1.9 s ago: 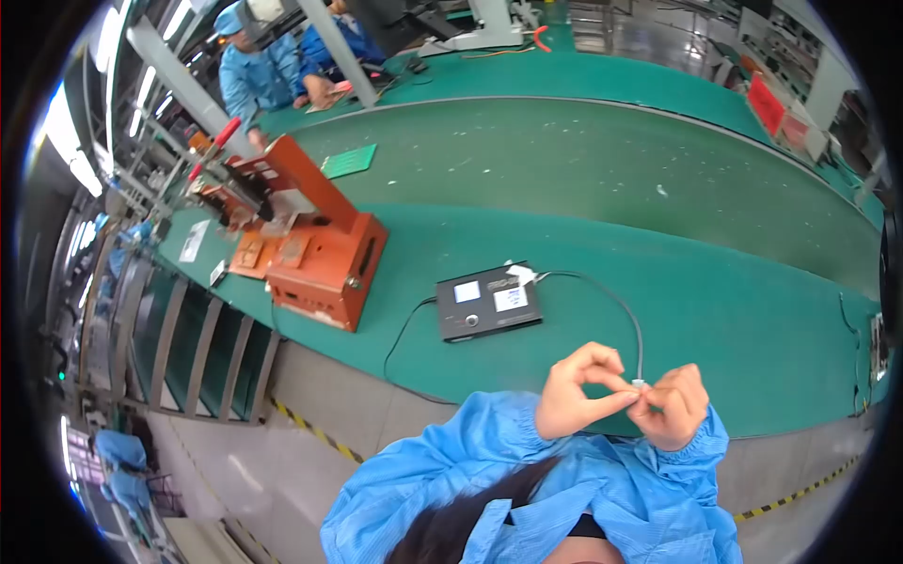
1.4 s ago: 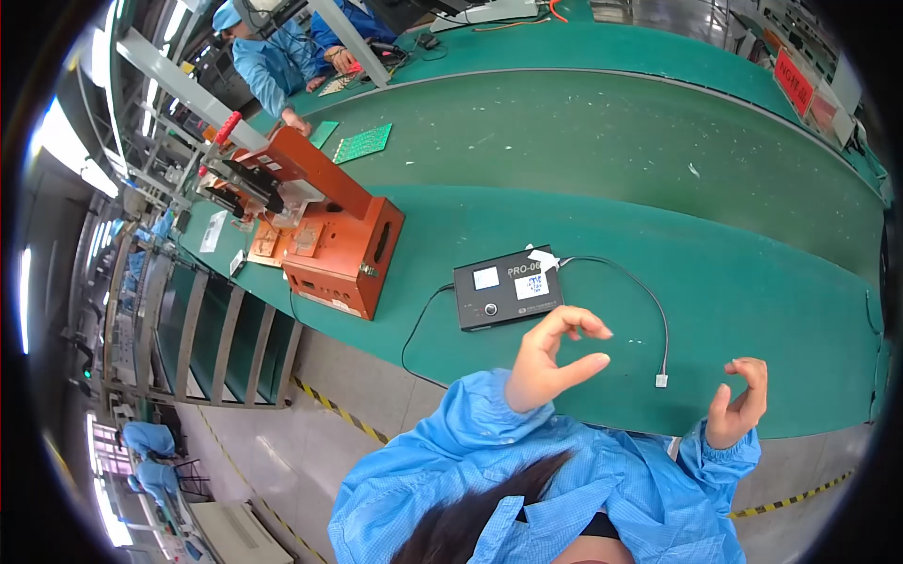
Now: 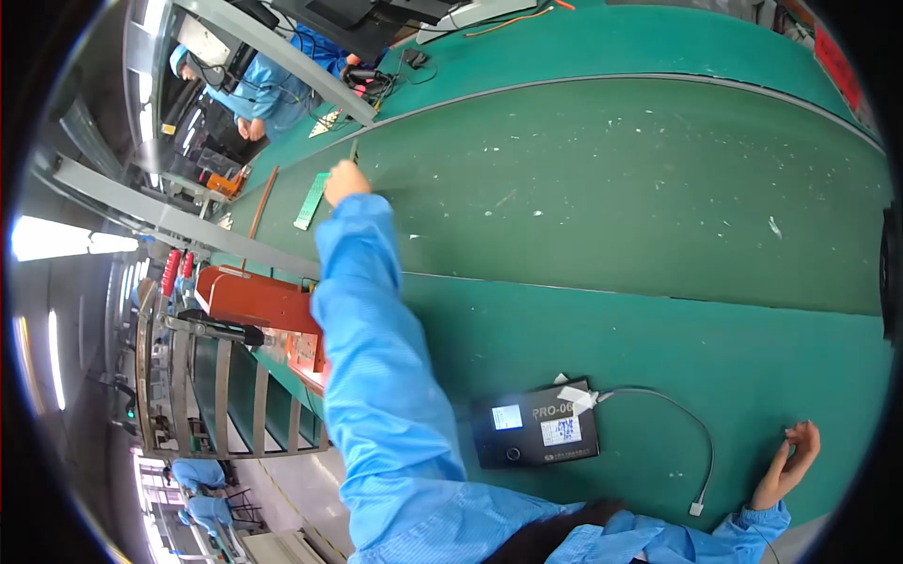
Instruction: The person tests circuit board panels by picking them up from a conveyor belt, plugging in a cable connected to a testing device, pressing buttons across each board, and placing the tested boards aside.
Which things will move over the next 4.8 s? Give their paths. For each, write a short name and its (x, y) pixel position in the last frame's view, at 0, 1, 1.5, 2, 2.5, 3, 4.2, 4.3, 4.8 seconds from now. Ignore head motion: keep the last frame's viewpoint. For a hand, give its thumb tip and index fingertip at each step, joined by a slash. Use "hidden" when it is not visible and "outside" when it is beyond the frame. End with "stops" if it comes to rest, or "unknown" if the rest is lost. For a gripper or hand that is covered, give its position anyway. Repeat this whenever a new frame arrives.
ribbon test cable with white connector: (687, 410) (687, 410) (687, 410) (687, 410) (703, 389) (692, 375) (755, 368) (756, 371) (762, 374)
cream and green circuit board panel: (353, 152) (729, 477) (755, 507) (770, 501) (709, 475) (656, 478) stops
left hand: (351, 170)/(349, 174) (650, 505)/(676, 489) (735, 529)/(753, 498) (678, 511)/(699, 507) (668, 506)/(686, 493) (687, 505)/(705, 499) (650, 509)/(662, 471) stops
right hand: (788, 448)/(809, 422) (793, 484)/(782, 452) outside/(749, 523) (799, 519)/(807, 494) (741, 517)/(758, 490) (707, 497)/(697, 495) (709, 442)/(711, 429) (710, 445)/(712, 434) (711, 448)/(713, 439)

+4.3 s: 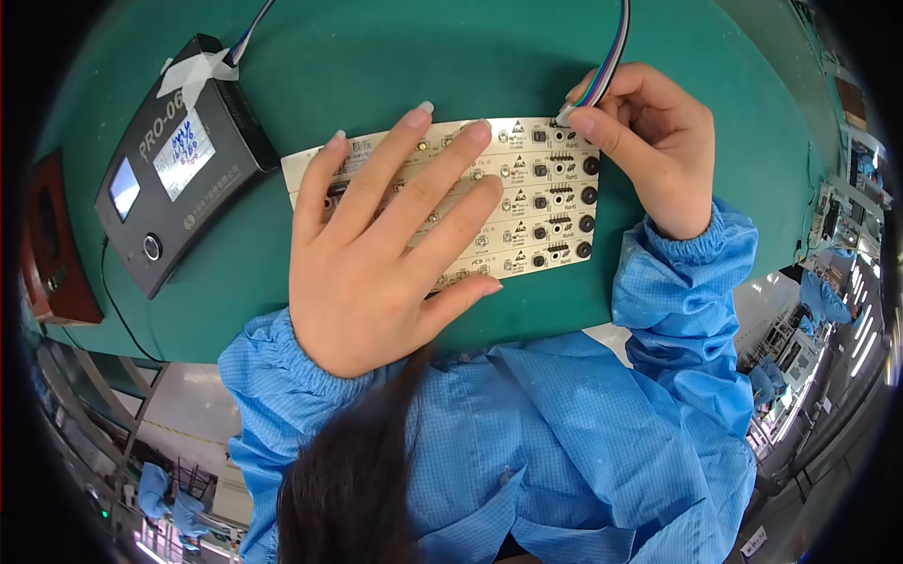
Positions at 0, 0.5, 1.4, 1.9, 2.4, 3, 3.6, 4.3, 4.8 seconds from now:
ribbon test cable with white connector: (624, 25) (635, 38) outside outside outside outside outside outside outside
left hand: (484, 280)/(477, 189) (486, 281)/(480, 189) (508, 299)/(516, 211) (509, 294)/(519, 204) (511, 294)/(520, 203) (511, 285)/(517, 210) (512, 284)/(524, 203) (510, 290)/(516, 200) (505, 310)/(528, 209)
right hand: (576, 122)/(572, 98) (579, 133)/(577, 115) (594, 137)/(603, 133) (598, 138)/(604, 131) (601, 139)/(606, 134) (609, 164)/(614, 156) (597, 171)/(603, 162) stops

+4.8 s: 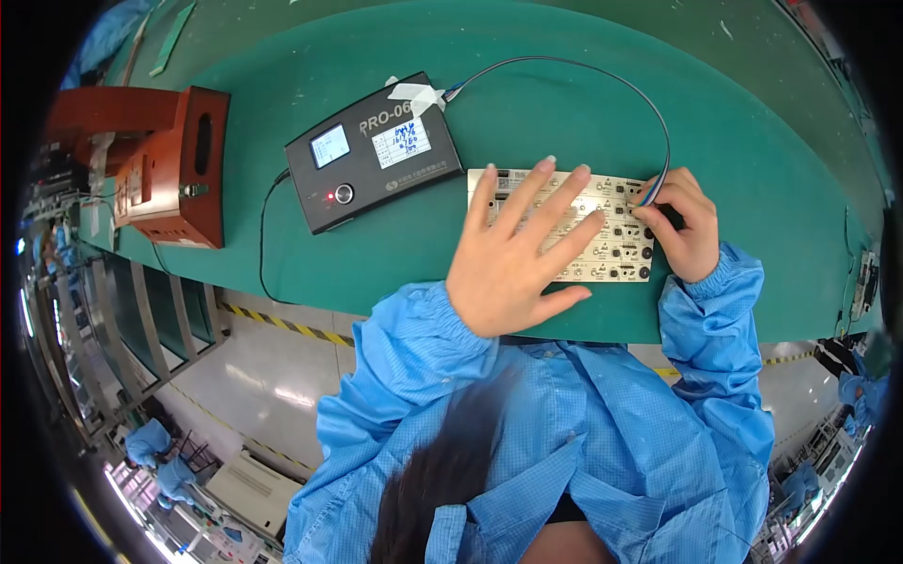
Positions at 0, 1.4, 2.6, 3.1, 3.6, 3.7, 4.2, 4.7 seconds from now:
ribbon test cable with white connector: (600, 70) (606, 78) (596, 83) stops
left hand: (575, 292)/(595, 216) (539, 276)/(528, 188) stops
right hand: (640, 212)/(644, 204) (650, 219)/(653, 212) (639, 233)/(643, 223) stops

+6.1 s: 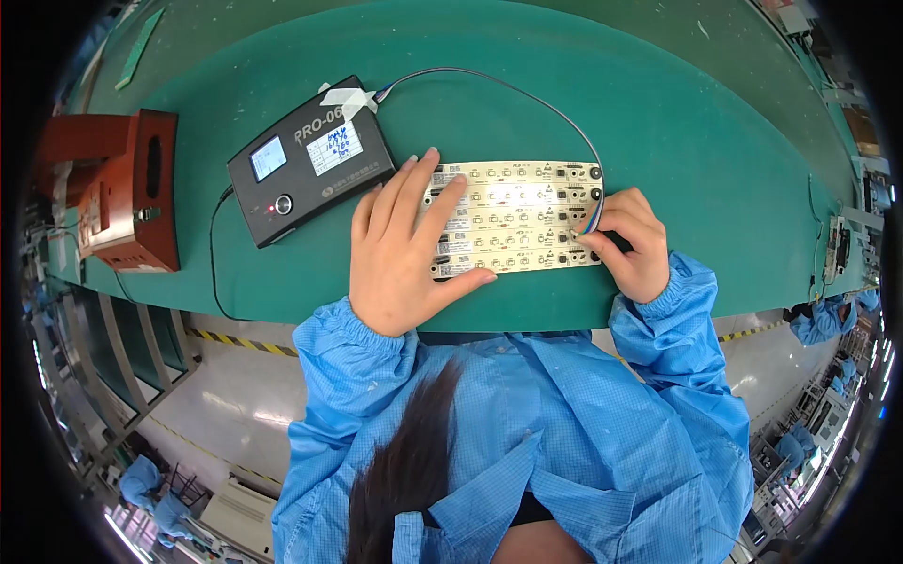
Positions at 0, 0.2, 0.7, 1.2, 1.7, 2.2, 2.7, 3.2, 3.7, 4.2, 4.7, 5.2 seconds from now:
ribbon test cable with white connector: (525, 93) (527, 92) (528, 92) (531, 93) (534, 94) (533, 123) (527, 126) (528, 115) (528, 115) (530, 116) (531, 115) (575, 46)
cream and green circuit board panel: (514, 217) (514, 217) (514, 217) (514, 217) (514, 217) (514, 217) (514, 217) (514, 217) (514, 217) (514, 217) (514, 217) (537, 279)

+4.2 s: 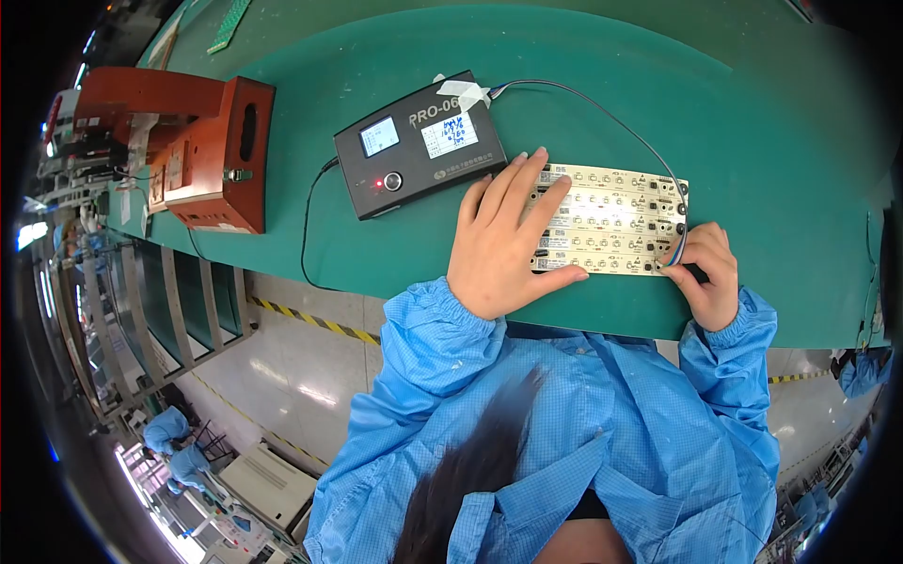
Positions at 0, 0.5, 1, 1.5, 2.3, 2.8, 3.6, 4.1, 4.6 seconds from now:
ribbon test cable with white connector: (626, 128) (627, 128) (670, 68) hidden hidden (628, 81) (629, 76) (700, 100) (636, 56)
cream and green circuit board panel: (608, 220) (608, 220) (628, 283) (802, 282) (819, 242) stops
cream and green circuit board panel: (229, 24) (229, 24) (229, 24) (229, 24) (229, 24) (229, 24) outside (587, 119) (633, 235)
left hand: (576, 272)/(563, 183) (575, 272)/(563, 183) (567, 328)/(591, 245) (773, 298)/(829, 235) (766, 83)/(783, 55) outside outside (431, 36)/(466, 66) (568, 202)/(568, 171)
right hand: (664, 271)/(671, 262) (666, 271)/(674, 262) (699, 186)/(700, 174) (674, 157)/(671, 127) (703, 173)/(697, 160) (711, 190)/(714, 184) (707, 191)/(710, 184) (704, 163)/(704, 165) (693, 175)/(690, 167)

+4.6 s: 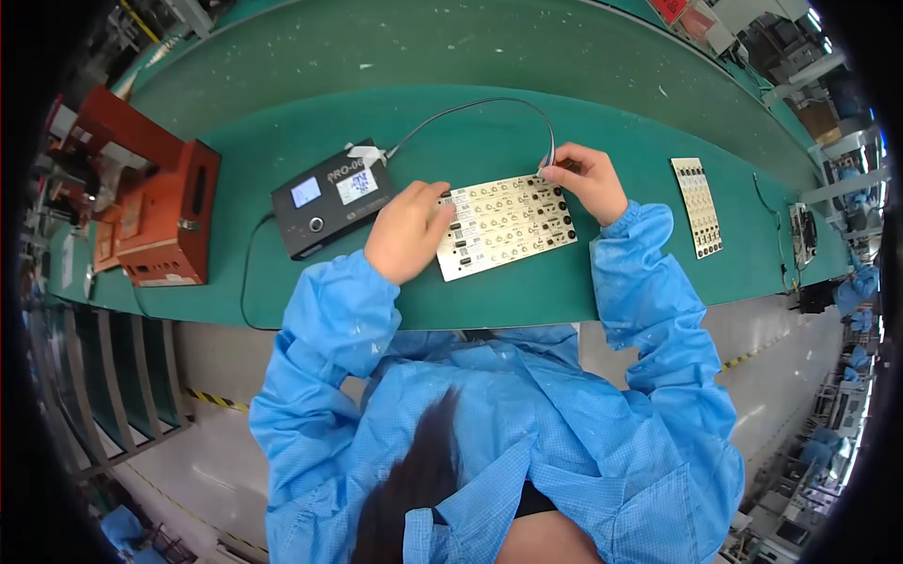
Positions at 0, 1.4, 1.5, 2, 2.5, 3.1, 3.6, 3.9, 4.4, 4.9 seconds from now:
ribbon test cable with white connector: (487, 99) (484, 103) (484, 104) (485, 104) (511, 102) (490, 104) (531, 106) (533, 109) (531, 109) (495, 106)

